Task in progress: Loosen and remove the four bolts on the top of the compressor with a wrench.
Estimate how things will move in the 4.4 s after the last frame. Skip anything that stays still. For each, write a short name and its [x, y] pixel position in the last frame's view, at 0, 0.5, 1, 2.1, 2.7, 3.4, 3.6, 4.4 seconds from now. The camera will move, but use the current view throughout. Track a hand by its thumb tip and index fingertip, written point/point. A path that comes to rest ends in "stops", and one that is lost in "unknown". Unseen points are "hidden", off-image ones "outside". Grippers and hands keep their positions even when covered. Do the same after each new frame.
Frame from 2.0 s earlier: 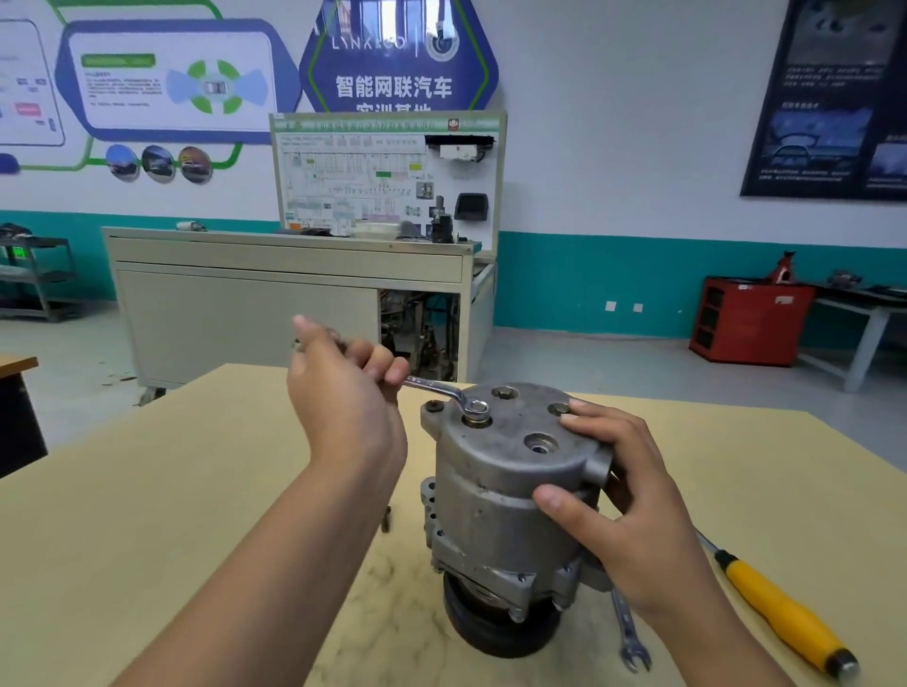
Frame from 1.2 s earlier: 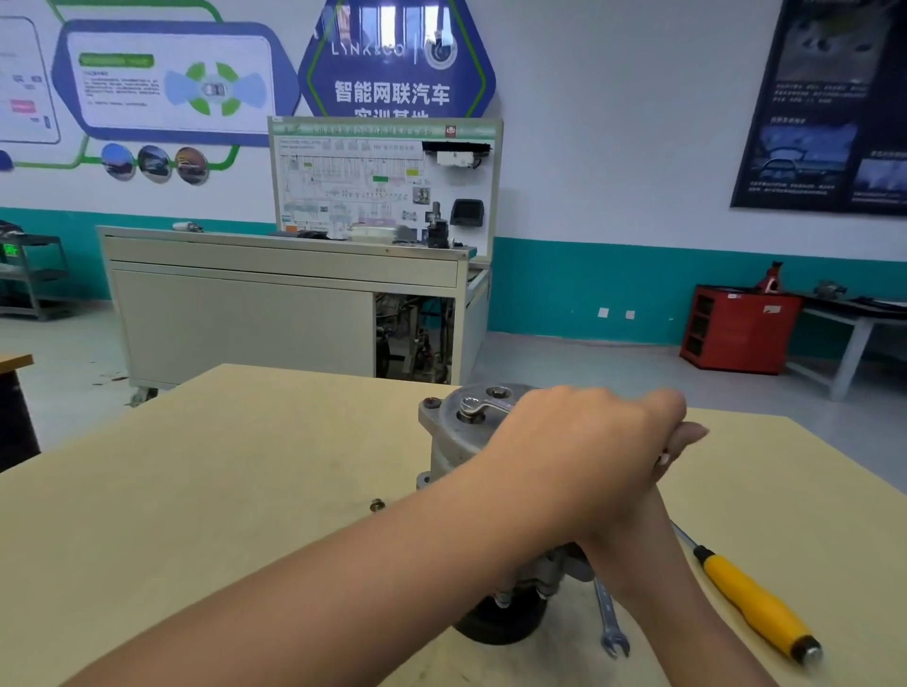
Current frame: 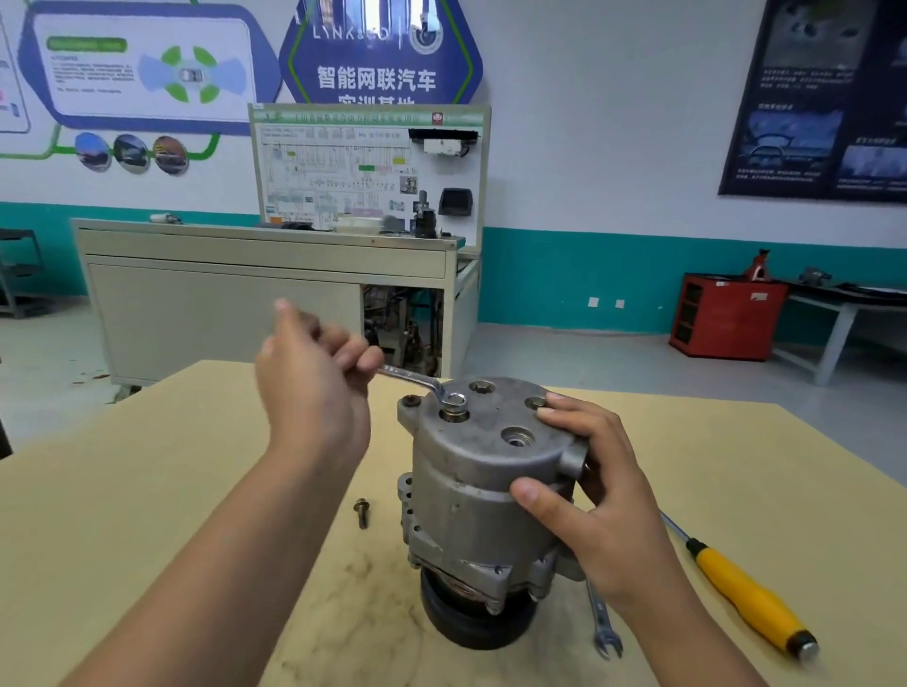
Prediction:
silver double ring wrench: [377, 368] [520, 434] hidden [387, 418] [547, 381] [444, 349] [399, 352] [455, 477]
left hand: [300, 303]/[314, 333] [654, 443]/[601, 484] [652, 342]/[591, 374] [358, 408]/[393, 418] [682, 355]/[621, 369] [437, 306]/[440, 301] [356, 300]/[366, 310] [497, 480]/[519, 483]
right hand: [511, 487]/[531, 411] [522, 473]/[525, 432] [487, 481]/[521, 402] [502, 486]/[533, 420] [495, 487]/[539, 411] [518, 485]/[543, 415] [498, 483]/[530, 417] [432, 447]/[419, 432]

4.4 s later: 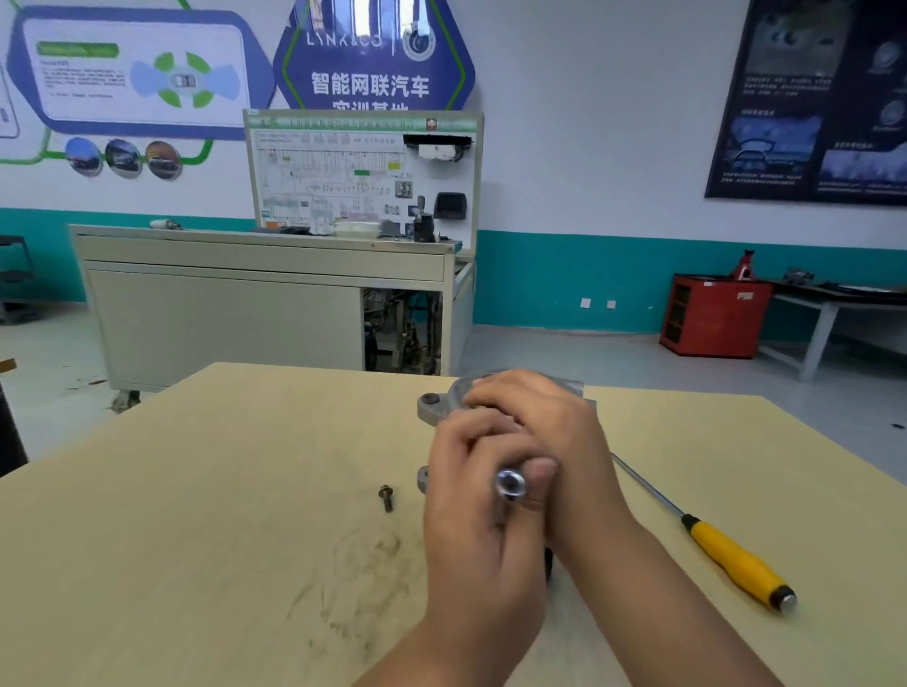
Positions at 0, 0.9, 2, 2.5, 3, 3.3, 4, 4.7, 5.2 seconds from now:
silver double ring wrench: [496, 446] [584, 399] [594, 399] [621, 399] [652, 364] [630, 367] [637, 373] [655, 390] [670, 386]
dark flanged hex bolt: hidden [491, 392] [362, 503] [368, 504] [372, 500] [374, 497] [382, 487] stops
left hand: [540, 440]/[552, 446] [499, 395]/[494, 355] [360, 479]/[365, 480] [381, 474]/[370, 468] [472, 394]/[454, 360] [574, 416]/[506, 338] [605, 430]/[523, 375] [580, 441]/[561, 379] [575, 444]/[549, 362]
right hand: [471, 425]/[456, 415] [528, 379]/[513, 374] [548, 369]/[534, 372] [560, 368]/[554, 371] [672, 306]/[613, 343] [638, 306]/[609, 353] [680, 307]/[630, 341] [699, 335]/[667, 370] [728, 323]/[659, 361]

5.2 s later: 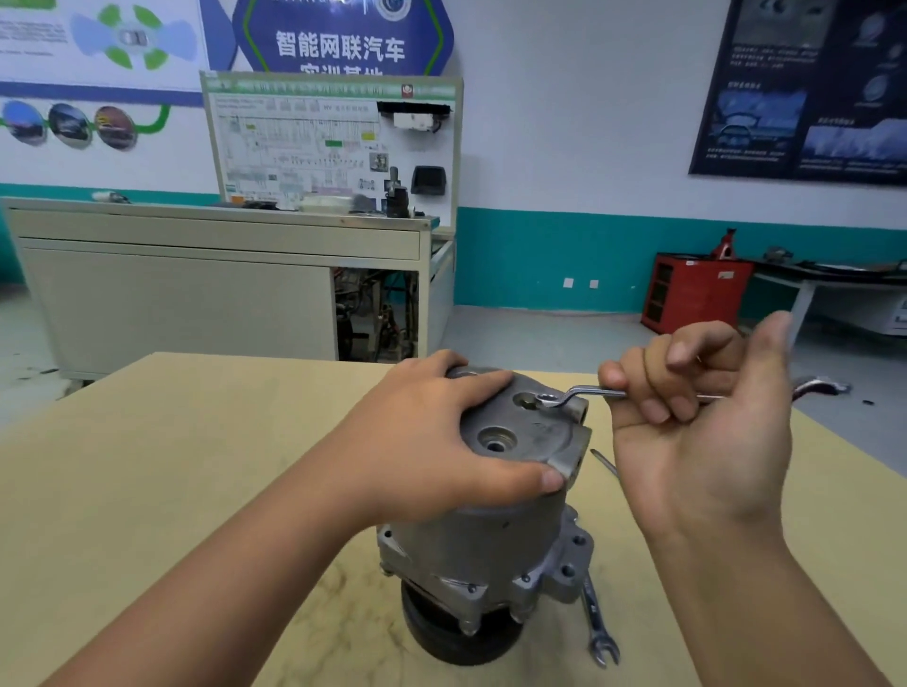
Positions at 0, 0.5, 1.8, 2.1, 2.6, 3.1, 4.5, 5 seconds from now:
silver double ring wrench: [687, 395] [628, 403] [613, 364] [563, 343] [553, 345] [530, 335] hidden [713, 425]
left hand: [559, 480]/[526, 358] [592, 445]/[506, 371] [572, 471]/[549, 362] [577, 477]/[559, 360] [475, 300]/[476, 321] [526, 307]/[535, 310] [585, 468]/[601, 428] [841, 483]/[811, 465]
right hand: [768, 308]/[676, 364] [640, 328]/[563, 398] [647, 319]/[636, 313] [525, 344]/[533, 369] [499, 378]/[501, 372] [522, 389]/[494, 378] [508, 421]/[487, 390] unknown

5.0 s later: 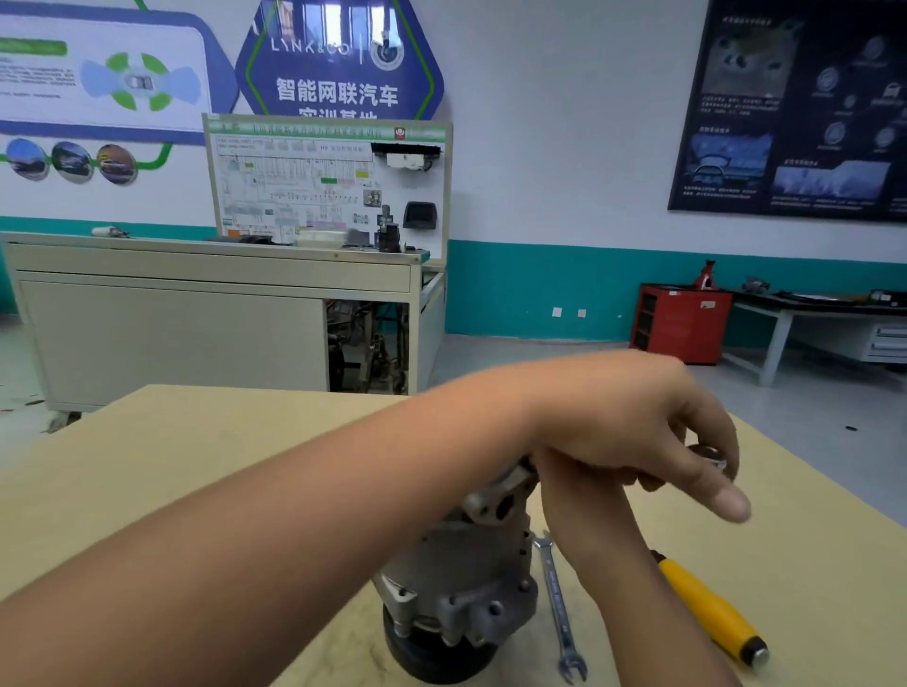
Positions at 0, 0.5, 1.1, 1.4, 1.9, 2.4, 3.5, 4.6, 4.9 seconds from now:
silver double ring wrench: [645, 450] [550, 404] [445, 401] [398, 405] [342, 442] [322, 448] [523, 442] [458, 383] [420, 382]
dark flanged hex bolt: hidden [475, 449] [483, 464] [468, 461] [443, 464] [421, 458] hidden [410, 433] [412, 436]
left hand: [742, 499]/[721, 484] [640, 363]/[620, 380] [425, 325]/[432, 345] [321, 340]/[367, 350] [228, 406]/[265, 412] [233, 428]/[278, 431] [657, 427]/[615, 418] [522, 339]/[494, 365] [437, 324]/[422, 353]

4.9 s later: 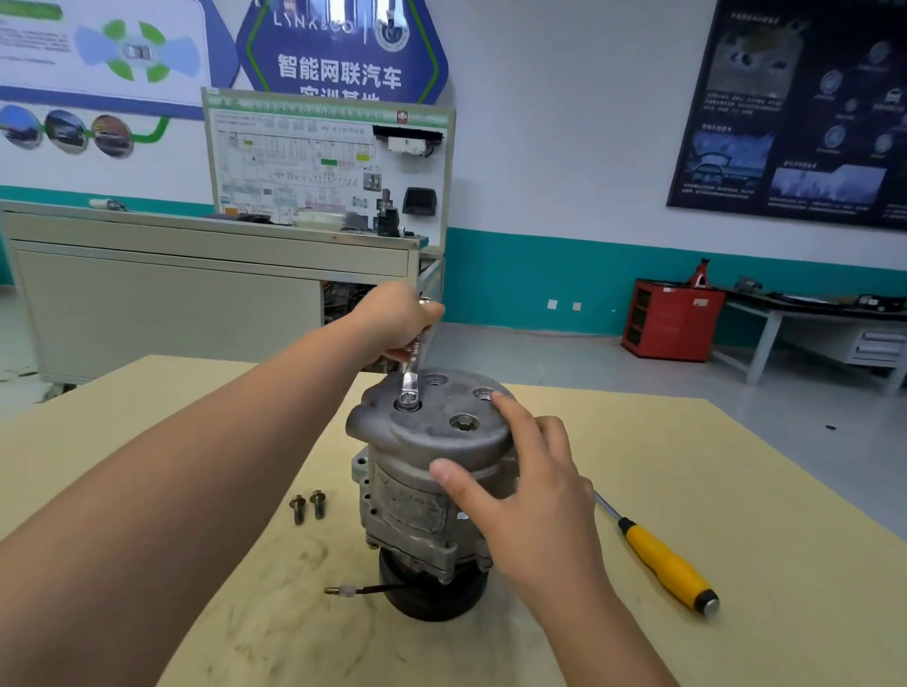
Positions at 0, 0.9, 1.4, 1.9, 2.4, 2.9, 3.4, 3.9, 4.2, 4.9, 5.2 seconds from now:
silver double ring wrench: [415, 354] [426, 433] [507, 393] [479, 363] [407, 353] [321, 391] [449, 424] [498, 388] [470, 358] [337, 392] [418, 414]
left hand: [433, 300]/[418, 326] [493, 477]/[441, 453] [623, 364]/[553, 381] [556, 332]/[519, 348] [419, 305]/[422, 330] [254, 366]/[300, 374] [488, 451]/[455, 445] [579, 363]/[525, 370] [534, 342]/[483, 361] [328, 363]/[370, 371] [433, 429]/[428, 412]
right hand: [441, 466]/[491, 390] [438, 472]/[485, 391] [439, 472]/[484, 424] [418, 463]/[473, 384] [443, 474]/[485, 392] [447, 474]/[490, 395] [451, 476]/[491, 399] [437, 470]/[482, 410] [432, 468]/[478, 392] [449, 471]/[494, 398] [439, 474]/[484, 397]

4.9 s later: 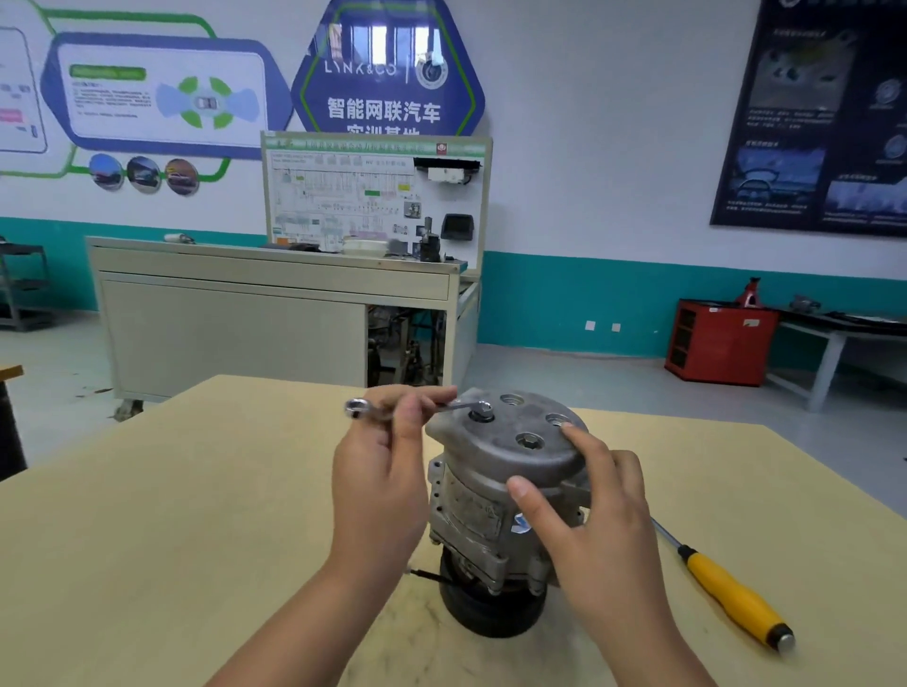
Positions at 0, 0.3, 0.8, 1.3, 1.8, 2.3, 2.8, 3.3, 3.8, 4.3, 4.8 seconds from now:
silver double ring wrench: [422, 409] [489, 431] [560, 409] [518, 376] [401, 378] [551, 410] [533, 371] [450, 366] [423, 399] [557, 429] [552, 386]
left hand: [413, 383]/[451, 391] [504, 446]/[499, 429] [544, 424]/[567, 427] [535, 341]/[520, 339] [353, 340]/[377, 338] [640, 421]/[620, 383] [594, 339]/[567, 370] [451, 339]/[436, 330] [394, 377]/[427, 391] [647, 444]/[568, 451] [623, 354]/[606, 367]
right hand: [519, 486]/[555, 418] [510, 488]/[546, 417] [524, 490]/[543, 474] [508, 491]/[542, 415] [515, 493]/[546, 418] [508, 492]/[541, 451] [514, 494]/[540, 415] [527, 494]/[549, 417] [525, 494]/[550, 417] [527, 501]/[549, 462] [513, 493]/[543, 422]

